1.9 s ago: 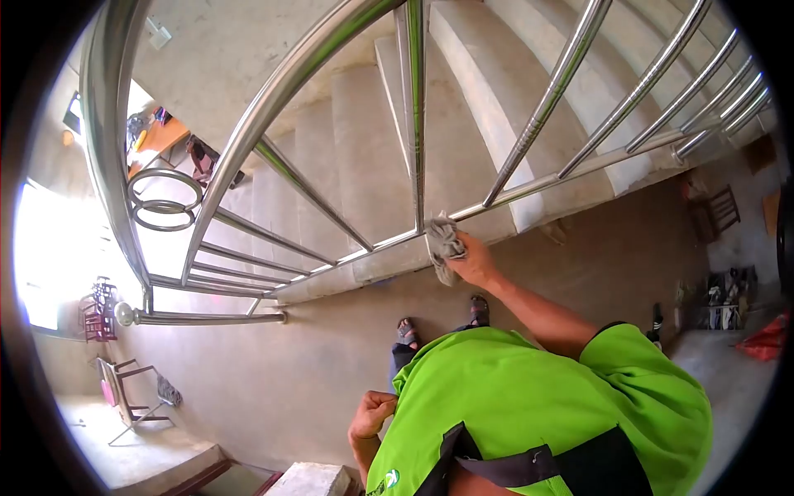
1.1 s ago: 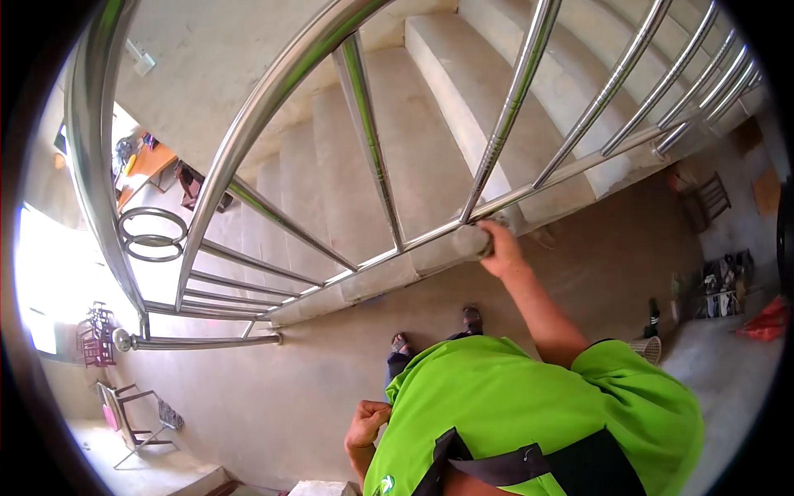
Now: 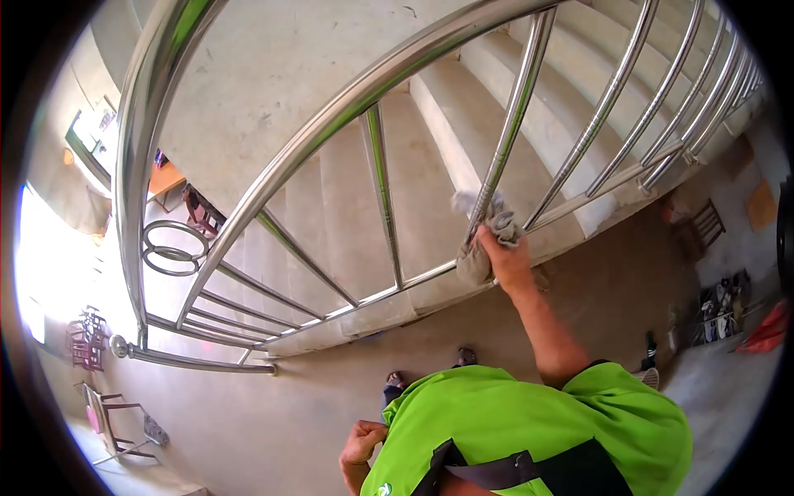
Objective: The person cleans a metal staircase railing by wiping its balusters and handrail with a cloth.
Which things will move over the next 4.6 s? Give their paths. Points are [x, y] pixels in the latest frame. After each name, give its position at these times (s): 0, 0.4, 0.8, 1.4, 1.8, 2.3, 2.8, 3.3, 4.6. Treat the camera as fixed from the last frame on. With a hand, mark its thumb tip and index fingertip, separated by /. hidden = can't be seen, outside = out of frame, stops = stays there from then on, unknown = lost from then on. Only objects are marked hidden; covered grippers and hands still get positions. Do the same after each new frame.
gray cleaning cloth: [484, 237] [544, 214] [574, 223] [541, 255] [635, 167] [622, 198] [580, 217] [655, 169] [461, 279]
left hand: [385, 431]/[392, 437] [385, 430]/[383, 442] [381, 422]/[387, 432] [389, 422]/[392, 432] [391, 425]/[392, 435] [391, 425]/[391, 436] [390, 423]/[390, 434] [397, 419]/[394, 431] outside
right hand: [480, 231]/[480, 230] [535, 215]/[535, 219] [579, 217]/[584, 214] [547, 255]/[551, 245] [632, 180]/[644, 166] [616, 194]/[619, 188] [598, 202]/[583, 194] [673, 155]/[659, 147] [476, 251]/[459, 251]

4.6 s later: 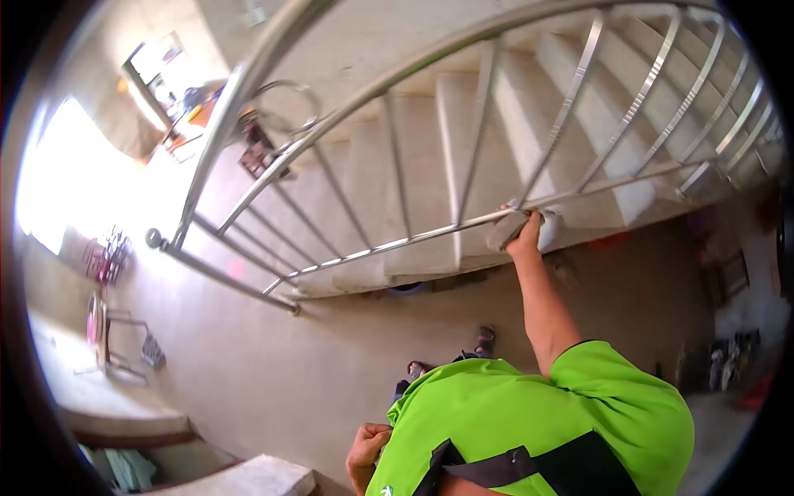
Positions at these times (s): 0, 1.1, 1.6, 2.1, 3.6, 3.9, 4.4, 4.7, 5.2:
gray cleaning cloth: [515, 228] [362, 205] [261, 178] [241, 196] [207, 245] [173, 194] [175, 195] [162, 182] [177, 191]
left hand: [391, 432]/[399, 439] [315, 397]/[323, 402] [243, 394]/[248, 399] [217, 389]/[219, 396] [154, 305]/[152, 310] [157, 307]/[156, 312] [161, 303]/[161, 308] [159, 304]/[158, 309] [155, 312]/[152, 316]
right hand: [532, 205]/[518, 202] [344, 210]/[354, 208] [252, 193]/[255, 182] [237, 199]/[240, 183] [205, 256]/[212, 245] [169, 201]/[177, 181] [177, 208]/[173, 188] [163, 188]/[160, 166] [174, 196]/[180, 192]

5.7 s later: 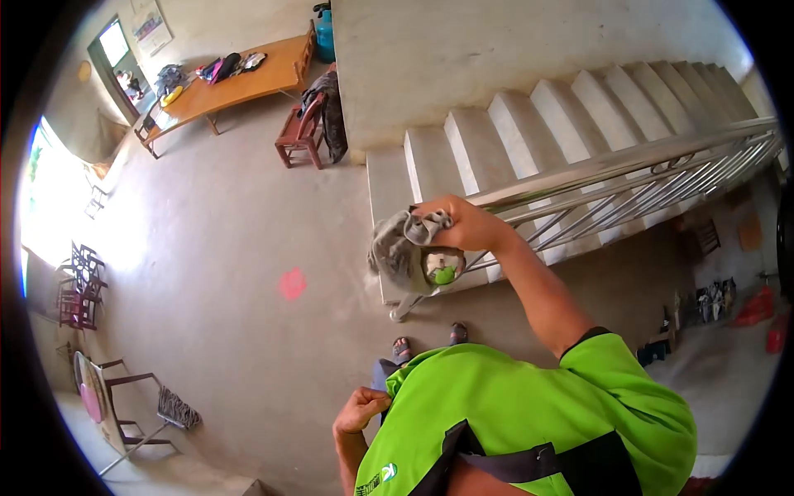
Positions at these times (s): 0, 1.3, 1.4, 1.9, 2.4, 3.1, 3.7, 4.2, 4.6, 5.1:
gray cleaning cloth: [404, 246] [579, 168] [546, 182] [656, 145] [629, 150] [640, 157] [612, 174] [634, 187] [625, 189] [577, 194]
left hand: [387, 401]/[386, 412] [390, 392]/[395, 398] [395, 389]/[400, 395] [412, 377]/[416, 385] [426, 365]/[429, 372] [436, 361]/[437, 370] [411, 377]/[412, 386] [388, 398]/[389, 407] [394, 404]/[394, 414] [415, 399]/[417, 411]
right hand: [423, 249]/[413, 236] [568, 189]/[581, 161] [538, 207]/[546, 175] [656, 162]/[662, 141] [640, 170]/[644, 152] [648, 176]/[656, 161] [606, 187]/[620, 181] [641, 185]/[636, 176] [612, 193]/[618, 190] [579, 205]/[581, 200]

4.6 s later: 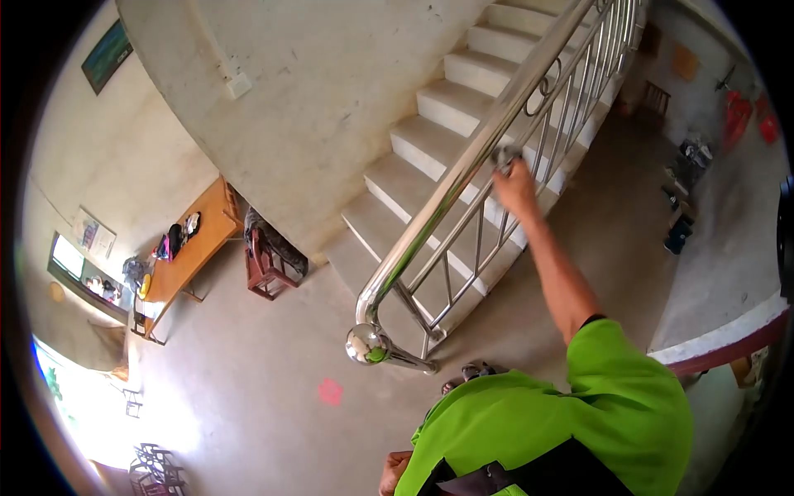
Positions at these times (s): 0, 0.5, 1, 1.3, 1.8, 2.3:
gray cleaning cloth: [505, 159] [468, 196] [413, 281] [459, 213] [430, 188] [343, 299]
left hand: [416, 457]/[421, 464] [427, 447]/[433, 455] [361, 461]/[364, 469] [331, 462]/[334, 468] [324, 459]/[322, 468] [323, 469]/[323, 476]
right hand: [495, 173]/[500, 165] [475, 205]/[475, 198] [414, 293]/[414, 284] [455, 205]/[466, 186] [422, 183]/[426, 175] [346, 305]/[346, 296]

